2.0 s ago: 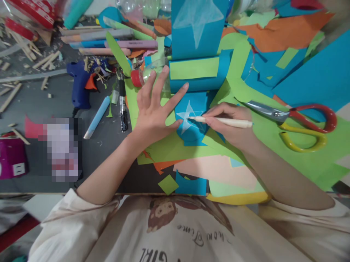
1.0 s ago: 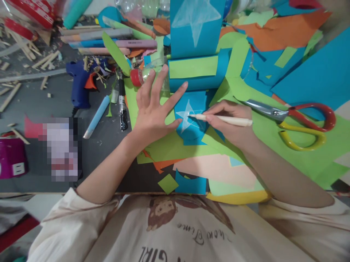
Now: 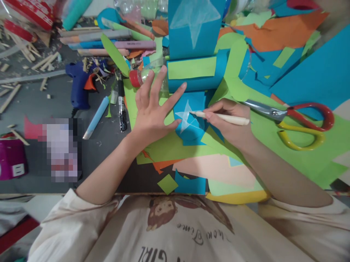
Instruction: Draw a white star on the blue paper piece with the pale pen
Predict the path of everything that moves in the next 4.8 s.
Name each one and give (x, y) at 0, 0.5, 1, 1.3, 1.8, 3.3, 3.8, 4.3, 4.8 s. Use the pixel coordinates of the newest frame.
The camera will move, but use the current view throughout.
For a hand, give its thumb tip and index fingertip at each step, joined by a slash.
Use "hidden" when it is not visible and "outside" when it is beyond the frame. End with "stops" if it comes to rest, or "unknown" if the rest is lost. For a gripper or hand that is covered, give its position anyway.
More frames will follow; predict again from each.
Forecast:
right hand: (200, 113)/(204, 119) (197, 121)/(201, 128) (200, 113)/(206, 120) (198, 119)/(202, 125) (202, 112)/(205, 118) (201, 117)/(206, 119) (200, 122)/(202, 126) (202, 115)/(206, 118) (200, 117)/(204, 120)

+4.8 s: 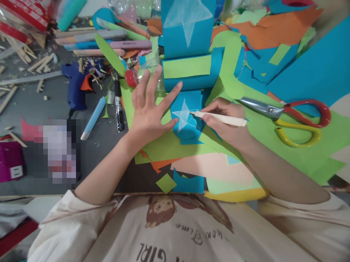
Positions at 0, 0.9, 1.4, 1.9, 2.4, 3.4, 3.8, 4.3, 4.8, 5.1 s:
right hand: (197, 116)/(201, 119) (197, 117)/(203, 121) (200, 117)/(204, 121) (199, 119)/(202, 127) (204, 114)/(207, 124) (204, 114)/(209, 125) (204, 115)/(205, 121) (198, 122)/(201, 128) (198, 121)/(204, 129) (199, 120)/(206, 128)

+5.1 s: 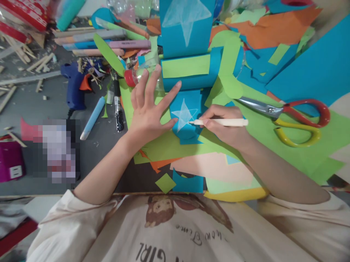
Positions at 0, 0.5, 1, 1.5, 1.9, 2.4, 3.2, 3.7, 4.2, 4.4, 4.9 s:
pale cream marker pen: (219, 122) (220, 122) (224, 119) (221, 118) (225, 117) (225, 117) (228, 114) (225, 117) (231, 115) (232, 114) (226, 115)
right hand: (198, 120)/(205, 128) (201, 119)/(206, 129) (204, 117)/(207, 123) (199, 113)/(209, 124) (200, 111)/(210, 124) (200, 112)/(212, 124) (203, 104)/(213, 118) (200, 113)/(214, 124) (206, 106)/(217, 120) (207, 103)/(218, 120) (202, 110)/(213, 123)

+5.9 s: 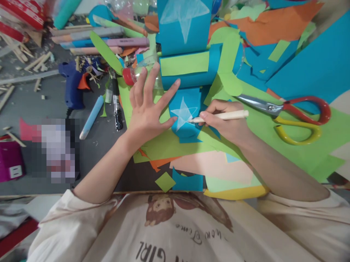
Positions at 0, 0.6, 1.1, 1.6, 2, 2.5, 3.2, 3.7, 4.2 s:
pale cream marker pen: (219, 117) (225, 114) (226, 112) (225, 112) (229, 108) (218, 112) (227, 111) (222, 116) (229, 111)
right hand: (196, 114)/(207, 124) (199, 111)/(210, 122) (200, 107)/(212, 120) (201, 105)/(210, 118) (206, 101)/(209, 108) (197, 109)/(198, 113) (206, 105)/(203, 107) (198, 116)/(199, 120) (201, 107)/(206, 113)

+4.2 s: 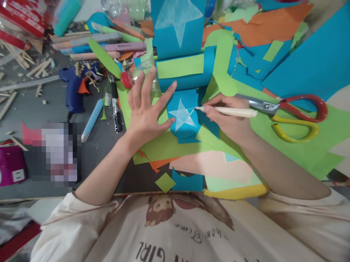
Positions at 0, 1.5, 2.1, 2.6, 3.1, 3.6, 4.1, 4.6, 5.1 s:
pale cream marker pen: (225, 111) (220, 115) (219, 114) (218, 112) (219, 113) (219, 111) (221, 113) stops
right hand: (199, 108)/(203, 113) (194, 116)/(197, 118) (195, 114)/(196, 117) (195, 112)/(195, 113) (196, 114)/(196, 116) (197, 111)/(197, 115) (197, 111)/(199, 115) stops

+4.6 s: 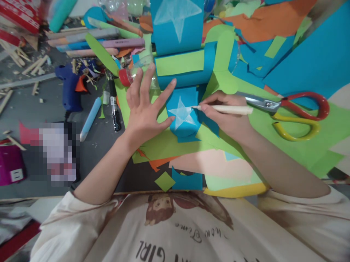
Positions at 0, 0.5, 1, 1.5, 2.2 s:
pale cream marker pen: (223, 109) (222, 111) (225, 109) (222, 110) (255, 124)
right hand: (197, 108)/(199, 113) (199, 109)/(200, 113) (199, 107)/(201, 112) (199, 109)/(200, 114) (245, 119)/(218, 106)

